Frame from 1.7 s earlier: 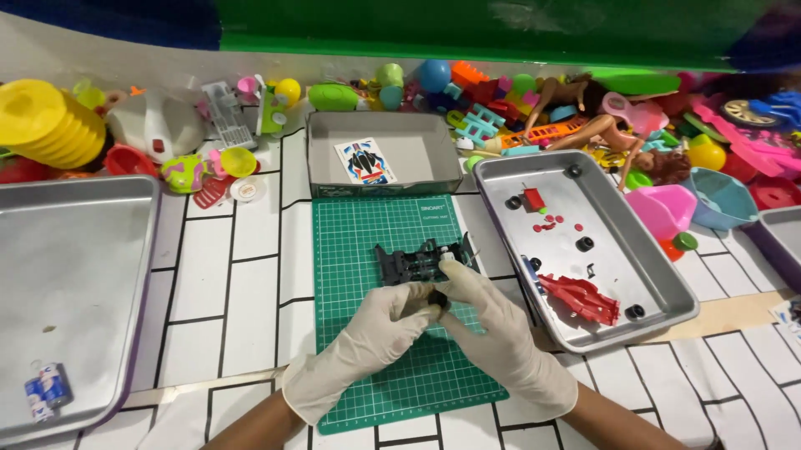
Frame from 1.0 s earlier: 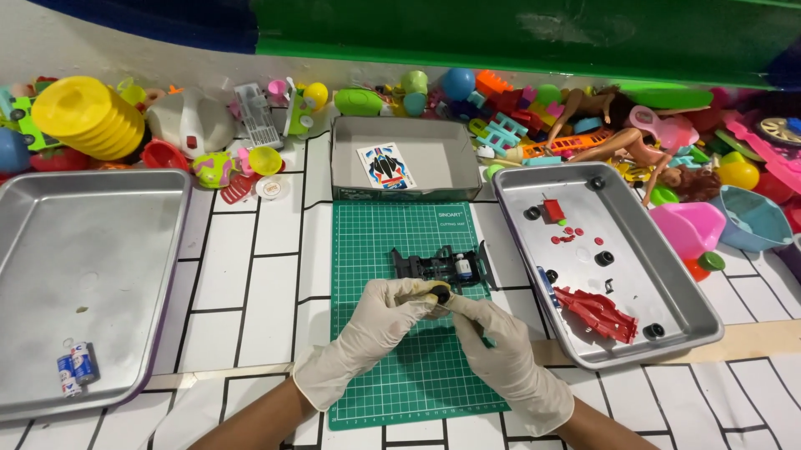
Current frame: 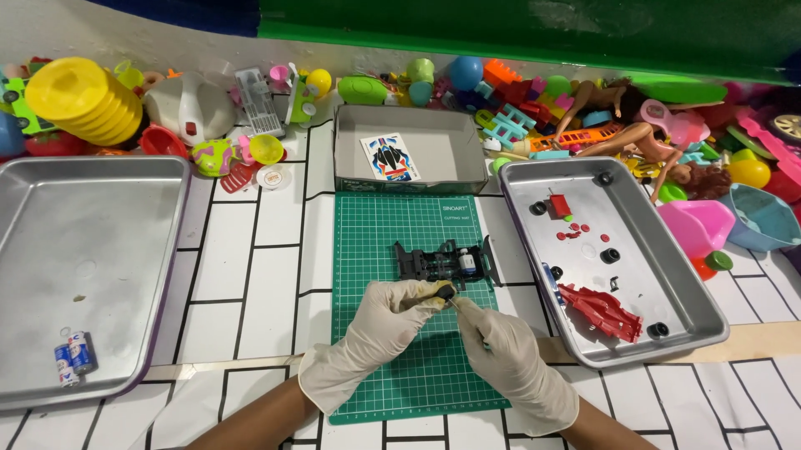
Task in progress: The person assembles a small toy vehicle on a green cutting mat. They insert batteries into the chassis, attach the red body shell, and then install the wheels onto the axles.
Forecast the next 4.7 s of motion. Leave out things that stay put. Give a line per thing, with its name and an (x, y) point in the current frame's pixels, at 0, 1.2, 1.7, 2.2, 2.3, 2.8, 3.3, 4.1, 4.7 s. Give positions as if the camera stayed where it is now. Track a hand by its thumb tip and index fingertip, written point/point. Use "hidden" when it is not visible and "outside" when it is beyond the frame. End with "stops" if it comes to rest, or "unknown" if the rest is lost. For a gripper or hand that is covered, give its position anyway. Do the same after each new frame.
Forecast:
black wheel with metal axle: (446, 292) (486, 313) (492, 325) (495, 322) (493, 318) (486, 297) stops
left hand: (443, 301)/(451, 286) (452, 311)/(451, 278) (424, 289)/(423, 248) (424, 290)/(424, 248) (425, 290)/(426, 248) (425, 292)/(427, 247) (435, 299)/(424, 238) (432, 298)/(416, 236) (432, 291)/(417, 248)
right hand: (466, 313)/(459, 300) (484, 318)/(484, 302) (499, 328)/(489, 318) (503, 324)/(494, 315) (500, 322)/(492, 308) (491, 303)/(489, 283) (494, 307)/(514, 269) (584, 215)/(578, 220) (486, 245)/(480, 236)

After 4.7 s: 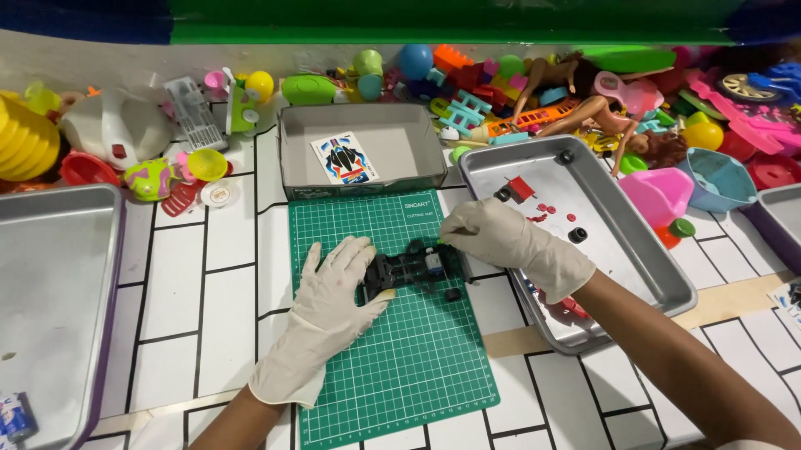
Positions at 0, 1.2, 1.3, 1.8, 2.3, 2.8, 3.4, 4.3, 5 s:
black toy car chassis: (411, 269) (412, 266) (411, 268) (404, 270) (404, 273) (414, 267) (422, 267) (421, 262) (427, 269)
black wheel with metal axle: (452, 295) (449, 294) (448, 293) (440, 296) (441, 297) (448, 292) (446, 291) (455, 269) (466, 278)
small green gear: (532, 202) (532, 202) (424, 243) (422, 247) (421, 250) (420, 254) (419, 249) (419, 242) hidden
left hand: (394, 295)/(376, 251) (405, 256)/(399, 231) (421, 243)/(421, 230) (428, 246)/(432, 247) (426, 246)/(431, 250) (432, 275)/(430, 248) (421, 294)/(418, 260) (438, 289)/(413, 235) (448, 299)/(426, 231)
right hand: (446, 240)/(439, 231) (460, 303)/(451, 277) (458, 302)/(453, 284) (460, 303)/(443, 291) (453, 301)/(443, 288) (448, 301)/(455, 277) (437, 295)/(457, 292) (454, 279)/(455, 272) (471, 278)/(475, 302)

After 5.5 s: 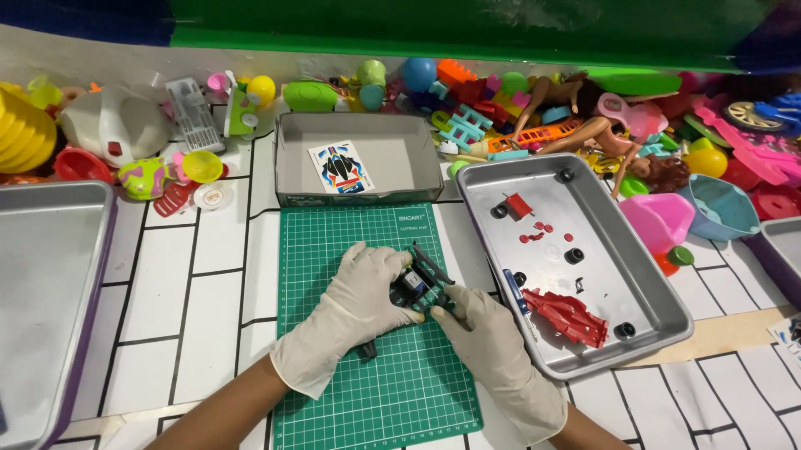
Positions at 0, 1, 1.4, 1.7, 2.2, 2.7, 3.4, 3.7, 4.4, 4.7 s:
black toy car chassis: (412, 289) (413, 288) (418, 294) (423, 338) (421, 342) (424, 344) (420, 333) (420, 324) (428, 330) (400, 318)
black wheel with metal axle: (447, 305) hidden hidden hidden hidden hidden hidden hidden hidden (407, 342)
small green gear: hidden (420, 267) (428, 273) (438, 319) (438, 322) (441, 322) (432, 315) (429, 307) (437, 311) (412, 300)
black toy wheel: (573, 255) (573, 255) (580, 255) (489, 267) (436, 303) (437, 306) (435, 300) (431, 298) (421, 292) (418, 290)
left hand: (425, 323)/(410, 260) (426, 332)/(414, 244) (433, 324)/(416, 267) (421, 364)/(431, 315) (433, 359)/(431, 309) (432, 360)/(431, 311) (437, 353)/(422, 306) (405, 375)/(415, 270) (407, 369)/(423, 278) (397, 362)/(398, 282)
right hand: (437, 312)/(449, 291) (462, 315)/(466, 312) (574, 259)/(578, 247) (483, 277)/(491, 255) (444, 305)/(441, 300) (446, 307)/(441, 298) (432, 329)/(433, 293) (418, 360)/(433, 284) (420, 343)/(431, 290) (414, 375)/(443, 273)

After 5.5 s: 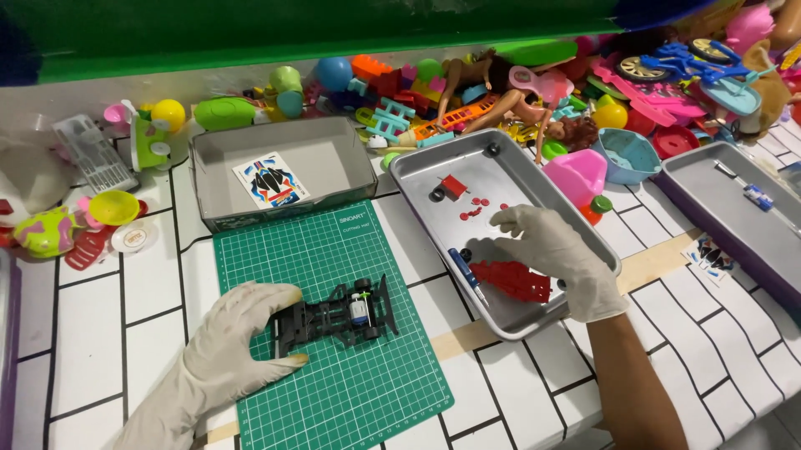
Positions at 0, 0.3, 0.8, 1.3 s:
black toy wheel: (492, 149) (492, 149) (485, 151) (553, 212)
right hand: (496, 243)/(492, 227) (475, 244)/(465, 237) (496, 156)/(488, 157) (564, 215)/(562, 225)

